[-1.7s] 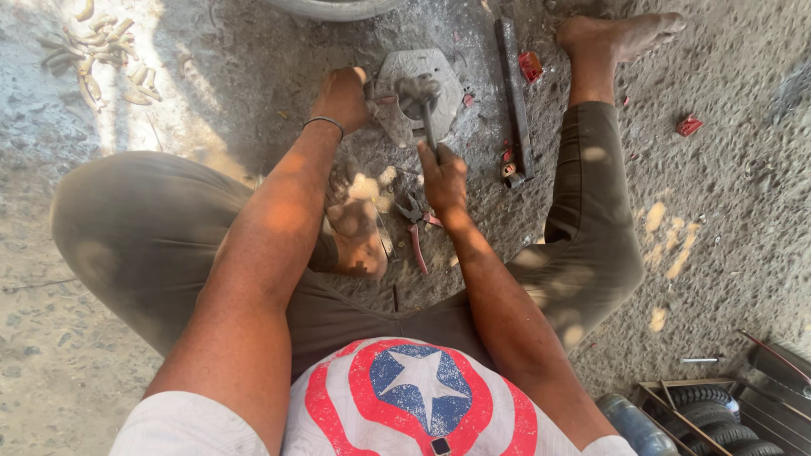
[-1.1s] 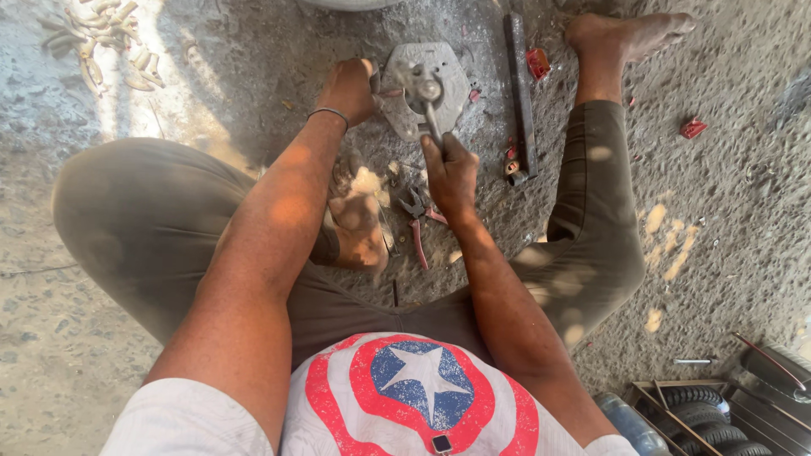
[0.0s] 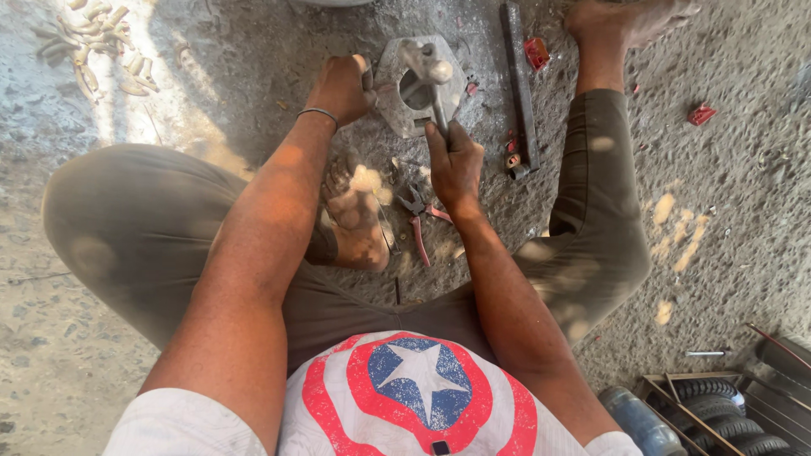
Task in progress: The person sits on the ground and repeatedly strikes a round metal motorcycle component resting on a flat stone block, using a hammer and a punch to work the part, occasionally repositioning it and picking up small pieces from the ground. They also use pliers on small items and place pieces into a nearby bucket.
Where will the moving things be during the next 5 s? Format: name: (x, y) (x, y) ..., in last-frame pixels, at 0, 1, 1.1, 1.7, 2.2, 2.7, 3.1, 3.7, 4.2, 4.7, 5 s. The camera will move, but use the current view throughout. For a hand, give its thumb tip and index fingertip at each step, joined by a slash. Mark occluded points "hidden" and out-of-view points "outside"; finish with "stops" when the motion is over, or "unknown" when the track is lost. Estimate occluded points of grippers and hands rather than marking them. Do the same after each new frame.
metal hammer: (438, 104) (428, 110) (423, 112) (418, 111) (410, 172) stops
short grey tube piece with copper core: (376, 87) (380, 87) (379, 87) (375, 86) (380, 72) (448, 101) (446, 95) (441, 77) (437, 64) (430, 84) (433, 78)
left hand: (367, 94)/(362, 88) (369, 89)/(364, 87) (369, 90)/(365, 87) (365, 86)/(364, 80) (370, 79)/(366, 79) (441, 107)/(441, 105) (386, 51)/(385, 48) (371, 40)/(371, 39) (370, 47)/(370, 44) (373, 51)/(373, 46) (380, 55)/(376, 49)
right hand: (430, 129)/(435, 151) (425, 134)/(434, 152) (420, 136)/(427, 150) (417, 135)/(424, 147) (398, 178)/(413, 176) (448, 109)/(452, 106) (449, 107)/(457, 104) (435, 101)/(441, 105) (432, 75)/(439, 75) (425, 93)/(427, 93) (434, 94)/(433, 95)

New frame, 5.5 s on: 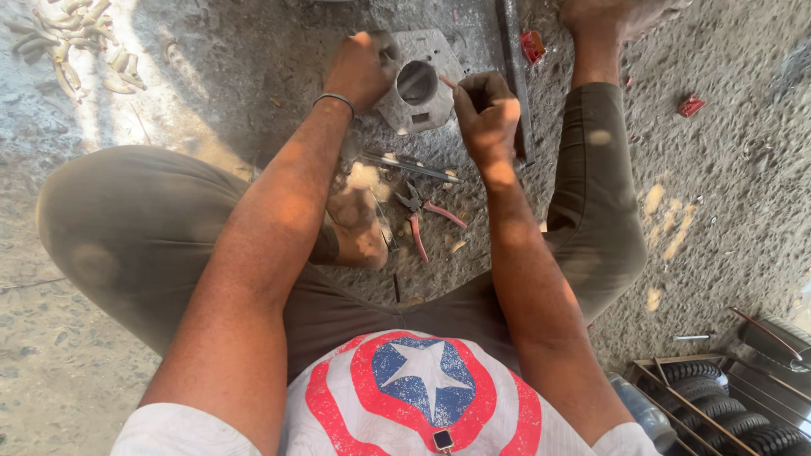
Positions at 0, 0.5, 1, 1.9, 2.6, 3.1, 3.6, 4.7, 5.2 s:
metal hammer: (408, 166) (408, 166) (408, 166) (408, 166) (408, 166) (408, 166) (408, 166) hidden (487, 129)
short grey tube piece with copper core: (449, 82) (433, 84) (420, 102) (436, 79) hidden hidden hidden hidden hidden
left hand: (389, 65)/(393, 56) (396, 67)/(390, 54) (399, 81)/(391, 74) (430, 83)/(432, 76) (430, 33)/(419, 27) outside unknown
right hand: (459, 90)/(464, 91) (430, 99)/(440, 100) (436, 96)/(442, 98) (440, 93)/(445, 90) (483, 162)/(493, 155) (486, 136)/(488, 135) (482, 145)/(484, 143) (398, 172)/(402, 162) (465, 166)/(470, 176)

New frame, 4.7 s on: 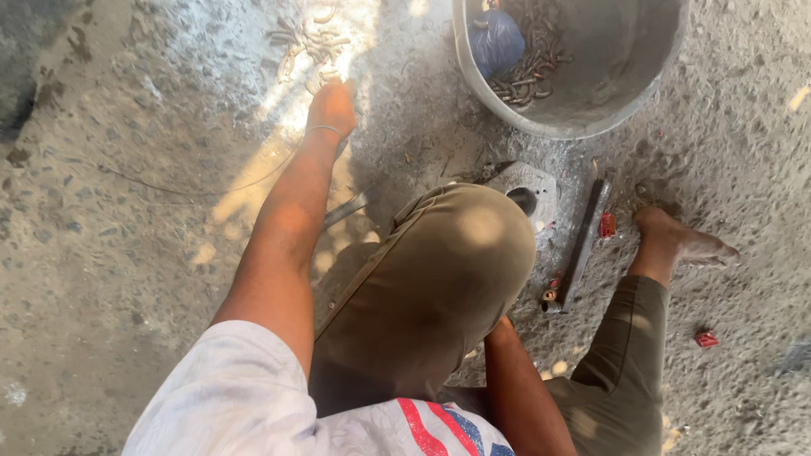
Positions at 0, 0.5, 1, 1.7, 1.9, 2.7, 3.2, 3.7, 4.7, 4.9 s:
metal hammer: hidden (564, 277) (558, 265) (549, 261) (562, 271) (496, 238) (532, 240) (506, 236) (496, 237) (517, 237)
left hand: (345, 100)/(351, 92) (341, 117)/(339, 104) (460, 93)/(473, 88) (484, 199)/(487, 188) (482, 206)/(483, 193) (472, 196)/(479, 187) (477, 197)/(476, 197) (480, 203)/(483, 196) (474, 201)/(476, 194) (474, 201)/(474, 196)
right hand: (454, 266)/(461, 259) (527, 293)/(524, 303) (520, 277)/(513, 297) (530, 276)/(516, 286) (533, 276)/(516, 286) (485, 250)/(480, 267) (513, 252)/(501, 272) (491, 253)/(483, 272) (485, 248)/(481, 264) (500, 252)/(491, 268)

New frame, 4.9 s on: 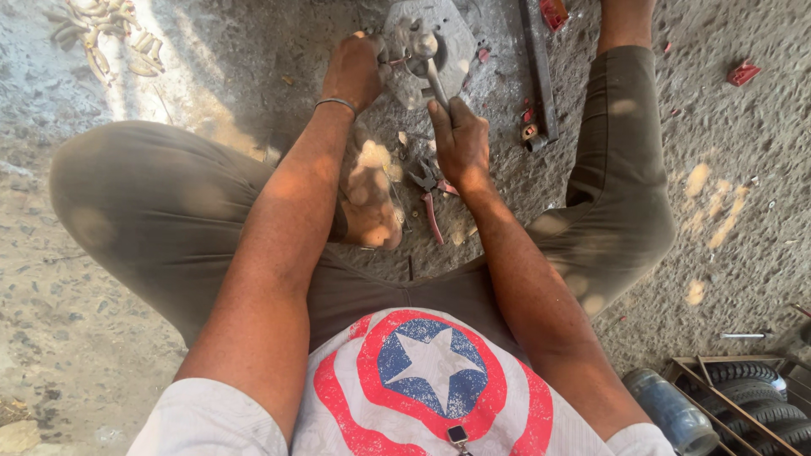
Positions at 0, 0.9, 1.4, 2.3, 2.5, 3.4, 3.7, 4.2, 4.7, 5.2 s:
metal hammer: (433, 79) (429, 87) (432, 82) (419, 98) (436, 88) (429, 91) (415, 96) (423, 113) (419, 143) (433, 163)
short grey tube piece with copper core: (390, 62) (391, 64) (391, 64) (387, 71) (387, 67) (367, 73) (366, 73) (363, 59) (389, 47) (443, 67)
left hand: (384, 68)/(380, 62) (383, 63)/(380, 60) (386, 68)/(380, 63) (379, 73)/(374, 65) (378, 72)/(372, 65) (369, 77)/(364, 84) (369, 84)/(363, 74) (368, 66)/(362, 62) (380, 50)/(376, 45) (434, 61)/(435, 53)
right hand: (432, 107)/(437, 129) (430, 111)/(436, 125) (434, 109)/(436, 128) (425, 118)/(430, 133) (433, 104)/(439, 124) (426, 112)/(433, 135) (415, 116)/(425, 140) (414, 133)/(426, 153) (411, 151)/(420, 156) (438, 94)/(440, 84)

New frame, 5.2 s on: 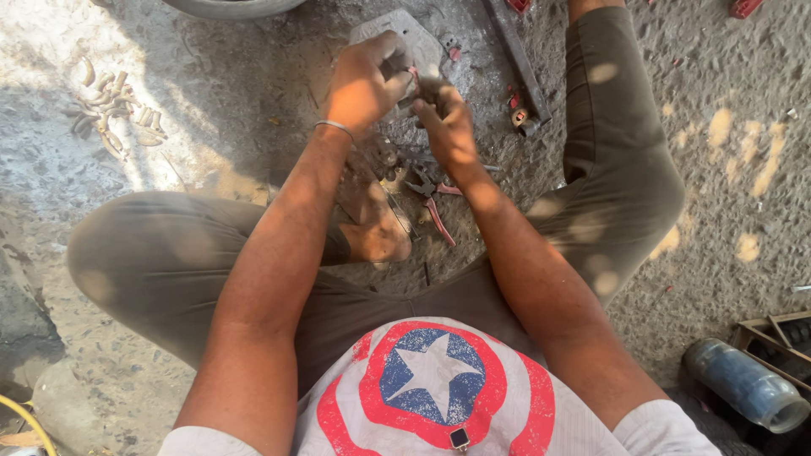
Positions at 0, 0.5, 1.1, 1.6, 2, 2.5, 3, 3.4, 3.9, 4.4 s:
short grey tube piece with copper core: (413, 76) (438, 75) (414, 69) (411, 63) (409, 58) (404, 59) (399, 61) (394, 63) hidden hidden
left hand: (402, 74)/(401, 65) (435, 76)/(431, 65) (353, 73)/(331, 41) (371, 55)/(358, 31) (355, 61)/(350, 49) (365, 72)/(356, 57) (389, 65)/(383, 41) (387, 65)/(384, 56) unknown
right hand: (416, 103)/(416, 92) (442, 84)/(430, 73) (422, 67)/(423, 60) (409, 76)/(412, 75) (414, 80)/(414, 78) (406, 84)/(404, 81) (402, 71)/(412, 62) (403, 86)/(409, 80) (434, 204)/(443, 192) (436, 202)/(446, 171)

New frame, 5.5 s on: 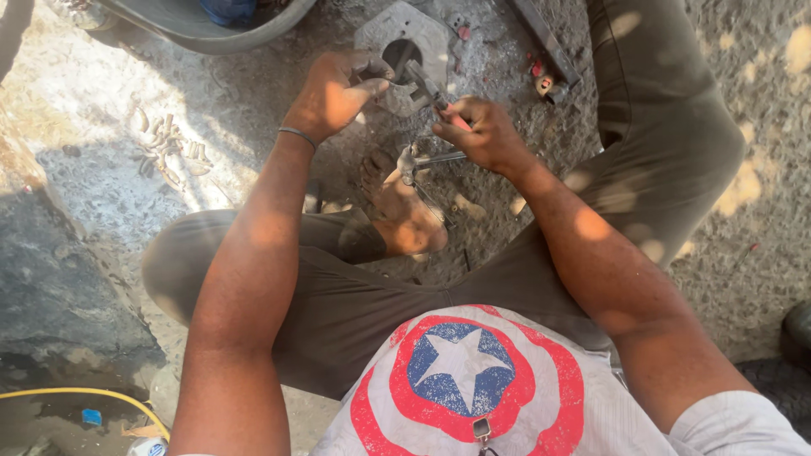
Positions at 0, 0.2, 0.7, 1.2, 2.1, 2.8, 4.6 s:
red-handled pliers: (438, 101) (440, 101) (435, 107) (433, 113) (504, 75) (480, 89) (466, 118)
short grey tube piece with copper core: (388, 79) (392, 74) (388, 81) (385, 91) (352, 74) (344, 92) hidden
left hand: (383, 87)/(386, 77) (389, 86)/(391, 81) (389, 90)/(390, 83) (386, 97)/(380, 90) (354, 83)/(359, 73) (347, 88)/(341, 90) unknown
right hand: (436, 129)/(448, 130) (436, 130)/(456, 130) (433, 133)/(450, 128) (437, 131)/(455, 131) (491, 93)/(498, 108) (473, 112)/(485, 117) (471, 136)/(497, 151)

